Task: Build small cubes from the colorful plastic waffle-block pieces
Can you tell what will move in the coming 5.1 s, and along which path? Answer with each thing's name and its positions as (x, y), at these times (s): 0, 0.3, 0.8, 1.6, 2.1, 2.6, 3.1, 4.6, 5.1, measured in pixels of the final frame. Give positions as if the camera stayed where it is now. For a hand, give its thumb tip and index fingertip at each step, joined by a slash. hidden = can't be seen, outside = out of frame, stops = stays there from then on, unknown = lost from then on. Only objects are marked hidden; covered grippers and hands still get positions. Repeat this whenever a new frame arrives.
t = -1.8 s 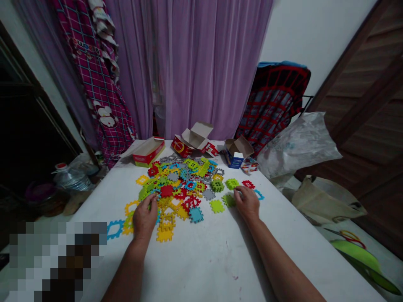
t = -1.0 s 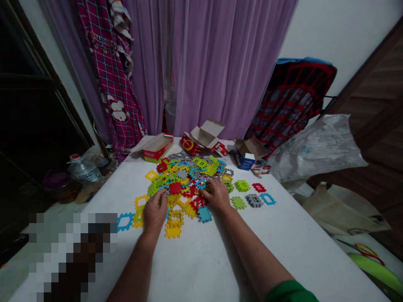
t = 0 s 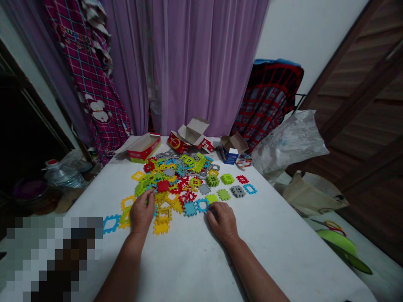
blue square frame piece: (202, 204) (203, 205) (201, 205) (250, 190) (250, 187) (250, 187) (251, 182) (228, 168) (228, 168)
right hand: (210, 212)/(209, 210) (213, 215)/(204, 201) (208, 213)/(202, 201) (250, 197)/(251, 196) (252, 192)/(253, 191) (249, 193)/(253, 190) (251, 187)/(254, 185) (262, 192)/(259, 194) (251, 196)/(249, 196)

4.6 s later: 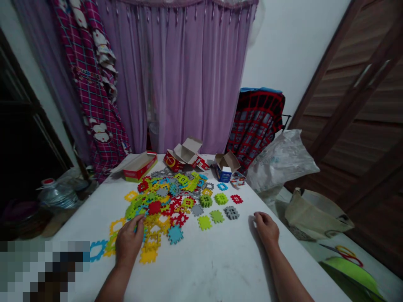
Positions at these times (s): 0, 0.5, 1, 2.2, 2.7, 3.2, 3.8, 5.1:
red square waffle piece: (179, 219) (179, 219) (179, 219) (179, 219) hidden hidden (184, 214) (187, 207)
right hand: (255, 213)/(253, 215) (244, 218)/(242, 218) (185, 210)/(183, 212) (187, 215)/(183, 214) (178, 212)/(179, 212) (173, 217)/(171, 211) (191, 218)/(191, 215) (188, 213)/(194, 212)

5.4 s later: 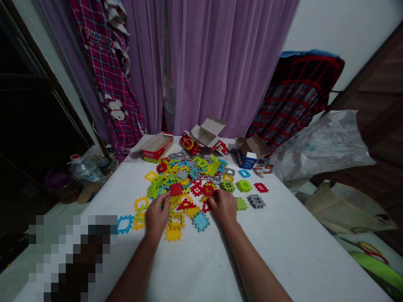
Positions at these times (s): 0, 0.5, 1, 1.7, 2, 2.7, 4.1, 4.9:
red square waffle piece: (208, 190) (207, 189) (247, 193) (260, 185) (261, 185) (263, 185) (270, 183) (270, 183)
right hand: (211, 196)/(214, 195) (206, 194)/(213, 193) (248, 199)/(251, 196) (261, 190)/(266, 189) (261, 190)/(265, 189) (263, 189)/(269, 188) (278, 201)/(278, 201) (196, 194)/(198, 194)

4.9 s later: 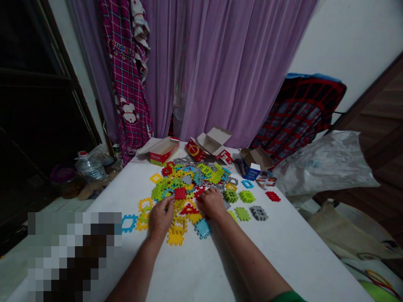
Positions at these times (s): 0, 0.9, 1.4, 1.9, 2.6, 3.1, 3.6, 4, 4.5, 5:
red square waffle piece: (200, 193) (212, 198) (211, 199) (213, 197) (212, 195) (227, 207) (227, 210) (227, 210) (276, 205) (274, 193)
right hand: (199, 200)/(201, 200) (219, 205)/(221, 204) (216, 204)/(214, 195) (211, 202)/(219, 203) (209, 197)/(218, 198) (227, 213)/(232, 211) (230, 218)/(237, 211) (228, 216)/(235, 212) (272, 210)/(278, 213) (274, 197)/(281, 200)

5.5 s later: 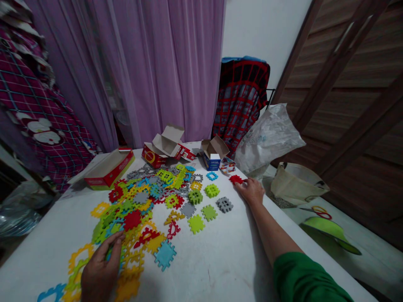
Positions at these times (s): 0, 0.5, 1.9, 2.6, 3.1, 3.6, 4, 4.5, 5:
lime green waffle piece: (172, 200) (172, 200) (172, 200) (172, 200) (172, 200) (172, 200) (171, 203) (172, 210) (170, 226)
small red and white carton: (227, 166) (227, 166) (211, 146) (213, 145) hidden hidden hidden hidden hidden
open blue cardboard box: (213, 155) (213, 155) (206, 154) (206, 147) stops
right hand: (236, 183)/(242, 183) (236, 183)/(243, 182) (209, 159)/(214, 153) (211, 159)/(212, 148) (222, 195)/(218, 191) (182, 210)/(180, 207) (167, 210)/(176, 203) (170, 209)/(172, 213) (188, 236)/(178, 225)

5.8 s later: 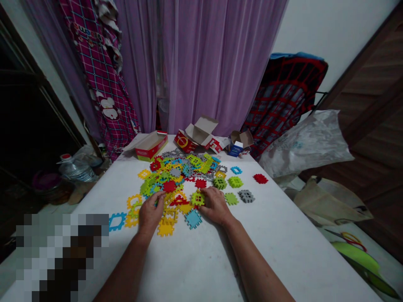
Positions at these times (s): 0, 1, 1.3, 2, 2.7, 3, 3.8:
lime green waffle piece: (198, 199) (200, 199) (201, 201) (237, 186) (235, 180) stops
right hand: (201, 206)/(198, 192) (203, 209)/(209, 205) (203, 209)/(209, 205) (238, 192)/(242, 193) (238, 184)/(242, 185) stops

